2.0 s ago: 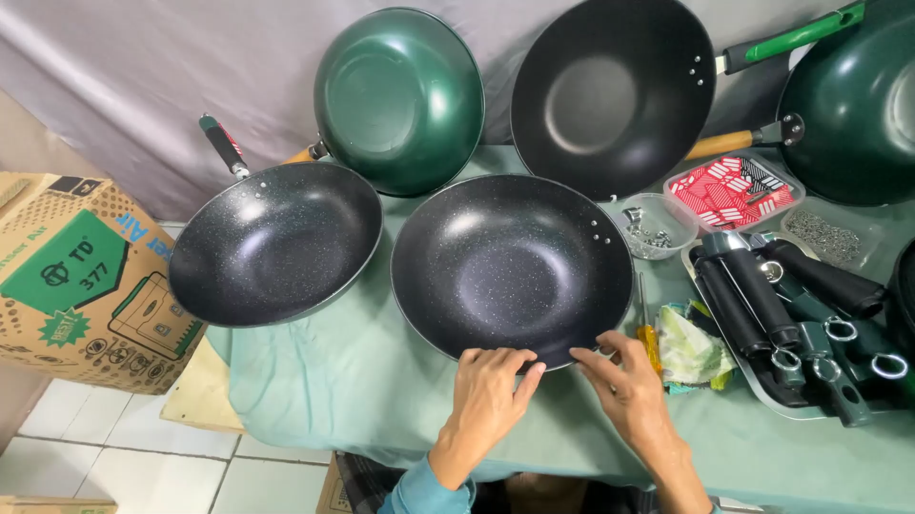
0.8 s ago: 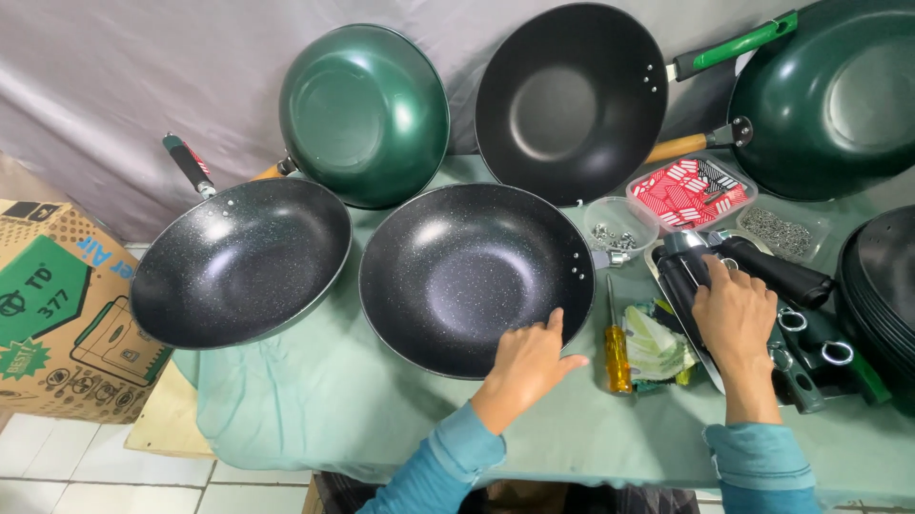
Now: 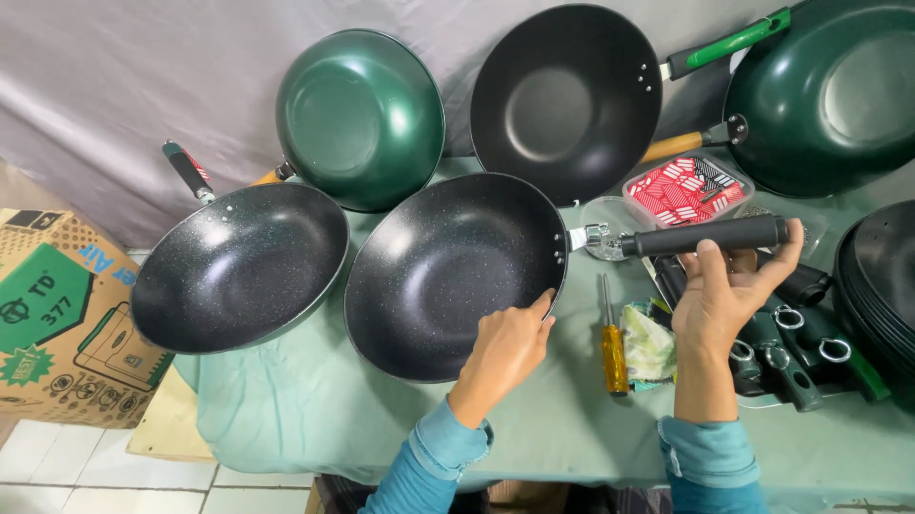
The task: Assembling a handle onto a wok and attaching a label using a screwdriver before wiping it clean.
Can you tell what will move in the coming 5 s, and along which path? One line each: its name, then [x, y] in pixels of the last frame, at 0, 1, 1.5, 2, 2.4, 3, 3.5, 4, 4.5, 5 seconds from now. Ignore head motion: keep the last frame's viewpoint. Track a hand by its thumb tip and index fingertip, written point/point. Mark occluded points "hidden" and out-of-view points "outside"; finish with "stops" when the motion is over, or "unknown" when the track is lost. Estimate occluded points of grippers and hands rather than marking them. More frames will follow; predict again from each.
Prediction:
black handle grip: [705, 237] [654, 223] [664, 220] [678, 214] [669, 220] [663, 225] [665, 251] [660, 265] [664, 270] [676, 268]
left hand: [545, 321]/[548, 293] [541, 322]/[544, 296] [541, 323]/[545, 292] [544, 325]/[548, 296] [544, 326]/[548, 295] [555, 327]/[554, 303] [593, 277]/[599, 239] [588, 285]/[603, 260] [608, 287]/[606, 262] [624, 283]/[622, 254]
right hand: [707, 243]/[791, 224] [676, 227]/[697, 214] [676, 233]/[712, 212] [686, 219]/[752, 186] [666, 225]/[699, 188] [641, 236]/[638, 226] [632, 261]/[628, 238] [624, 280]/[623, 259] [662, 295]/[667, 280] [780, 353]/[787, 338]

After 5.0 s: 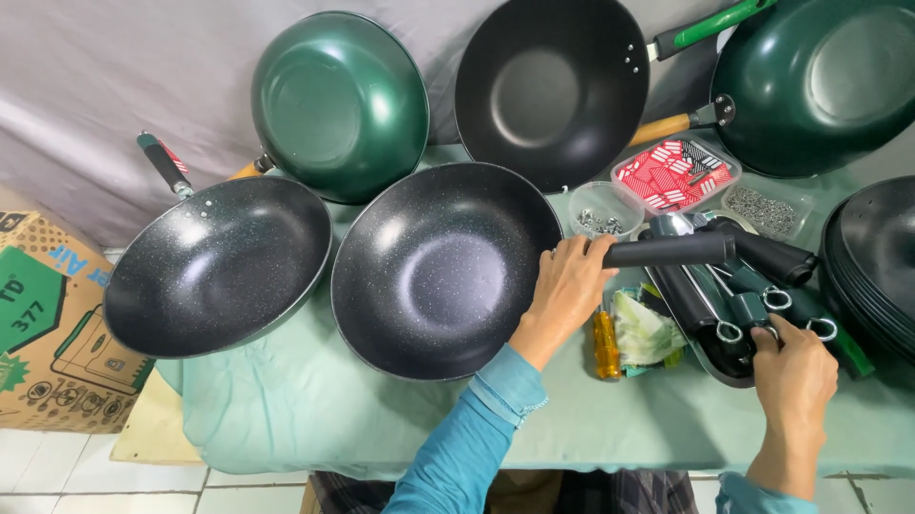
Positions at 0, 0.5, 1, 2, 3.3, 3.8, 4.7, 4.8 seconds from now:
black handle grip: [663, 251] [661, 250] [660, 250] [655, 255] [658, 258] [655, 261] [653, 272] [653, 274]
dark green end cap with eye bolt: [749, 308] [759, 311] [747, 306] [749, 309] [833, 343] [825, 340] [812, 301] [790, 292]
left hand: [611, 268]/[609, 239] [608, 269]/[608, 237] [607, 269]/[607, 237] [600, 272]/[602, 242] [602, 276]/[605, 245] [600, 279]/[604, 249] [599, 286]/[603, 258] [599, 287]/[602, 259]
right hand: [765, 332]/[772, 317] [776, 334]/[785, 314] [772, 330]/[772, 313] [779, 333]/[772, 304] [861, 362]/[855, 332] [854, 357]/[850, 330] [860, 302]/[835, 282] [839, 292]/[812, 271]

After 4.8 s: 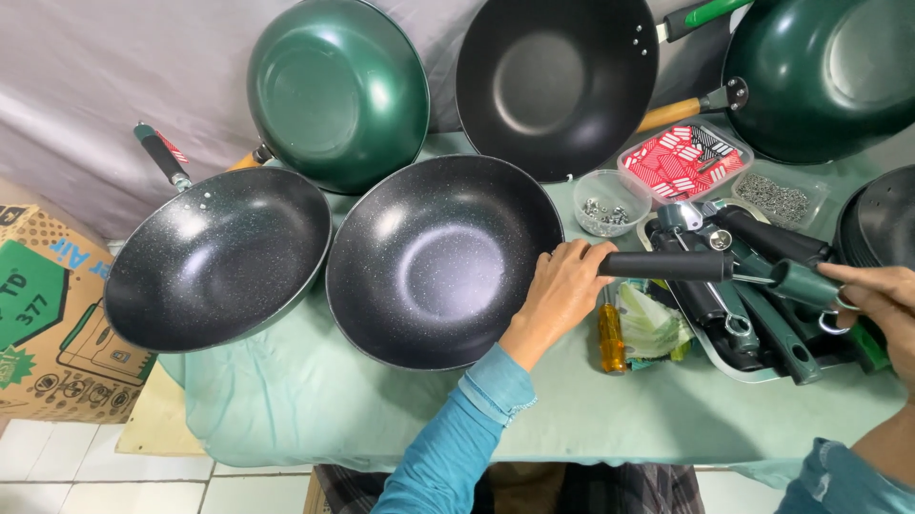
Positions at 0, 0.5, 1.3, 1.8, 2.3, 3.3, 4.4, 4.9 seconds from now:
dark green end cap with eye bolt: [805, 284] [757, 258] [742, 260] [740, 262] [734, 264] [738, 275] [742, 270] [743, 270]
right hand: [856, 284]/[828, 262] [797, 248]/[782, 235] [750, 266]/[770, 242] [759, 285]/[762, 243] [774, 291]/[761, 247] [791, 273]/[769, 260] [778, 260]/[761, 252] [785, 282]/[770, 239]

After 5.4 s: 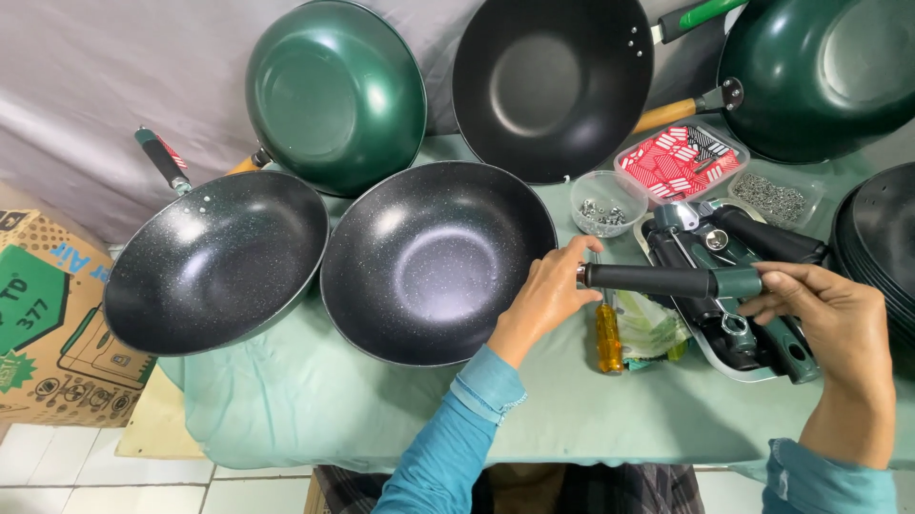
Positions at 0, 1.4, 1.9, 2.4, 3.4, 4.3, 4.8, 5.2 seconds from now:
dark green end cap with eye bolt: [736, 283] [735, 281] [733, 260] [736, 263] [731, 267] [721, 281] stops
left hand: [598, 301]/[598, 256] [600, 290]/[600, 261] [602, 280]/[599, 256] [601, 279]/[600, 255] [601, 282]/[600, 258] [600, 290]/[598, 265] stops
right hand: [768, 276]/[757, 267] [777, 284]/[799, 326] [766, 244]/[771, 241] [775, 256]/[772, 251] [776, 268]/[767, 267] [766, 284]/[746, 292] [748, 260]/[752, 268] [759, 289]/[742, 279]

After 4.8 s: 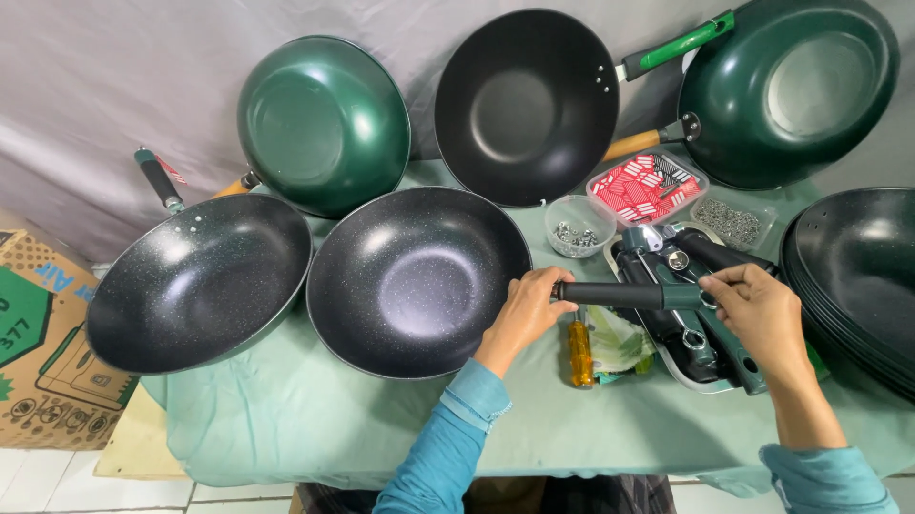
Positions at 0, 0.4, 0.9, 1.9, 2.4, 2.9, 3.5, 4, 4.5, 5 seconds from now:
right hand: [706, 280]/[711, 287] [715, 306]/[702, 297] [704, 285]/[695, 281] [706, 283]/[705, 278] [708, 301]/[709, 322] [708, 300]/[702, 296] [709, 306]/[707, 306] [709, 302]/[700, 309] [715, 315]/[700, 318] [705, 299]/[704, 303]

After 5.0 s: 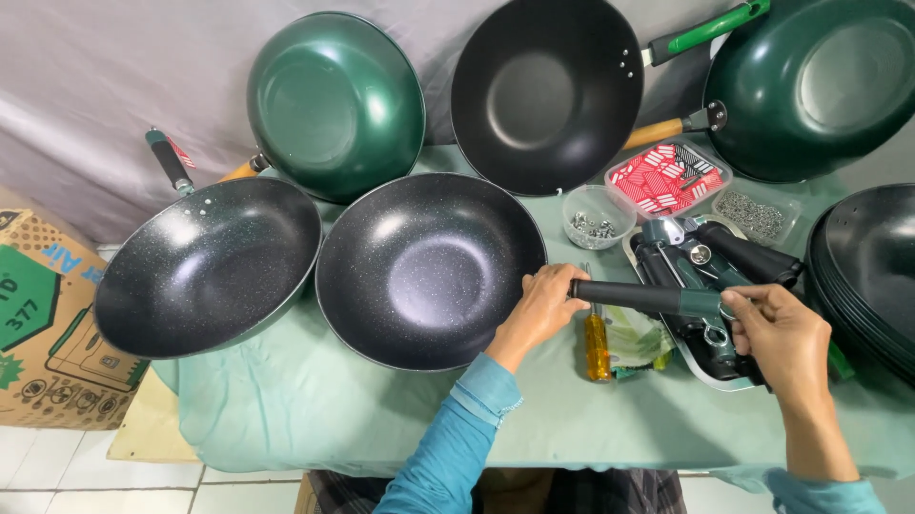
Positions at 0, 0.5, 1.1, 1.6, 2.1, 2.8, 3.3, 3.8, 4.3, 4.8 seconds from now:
left hand: [585, 305]/[584, 284] [587, 305]/[585, 285] [586, 305]/[584, 284] [587, 305]/[583, 283] [578, 304]/[583, 282] [648, 224]/[653, 223] [653, 218]/[658, 216] [666, 190]/[647, 199] [674, 216]/[656, 215] [671, 220]/[665, 219]
right hand: [729, 296]/[727, 300] [732, 322]/[727, 296] [728, 297]/[735, 328] [725, 291]/[730, 329] [723, 296]/[760, 334] [663, 209]/[665, 196] [660, 203]/[659, 202] [684, 202]/[674, 204] [750, 212]/[753, 218] [744, 225]/[752, 228]

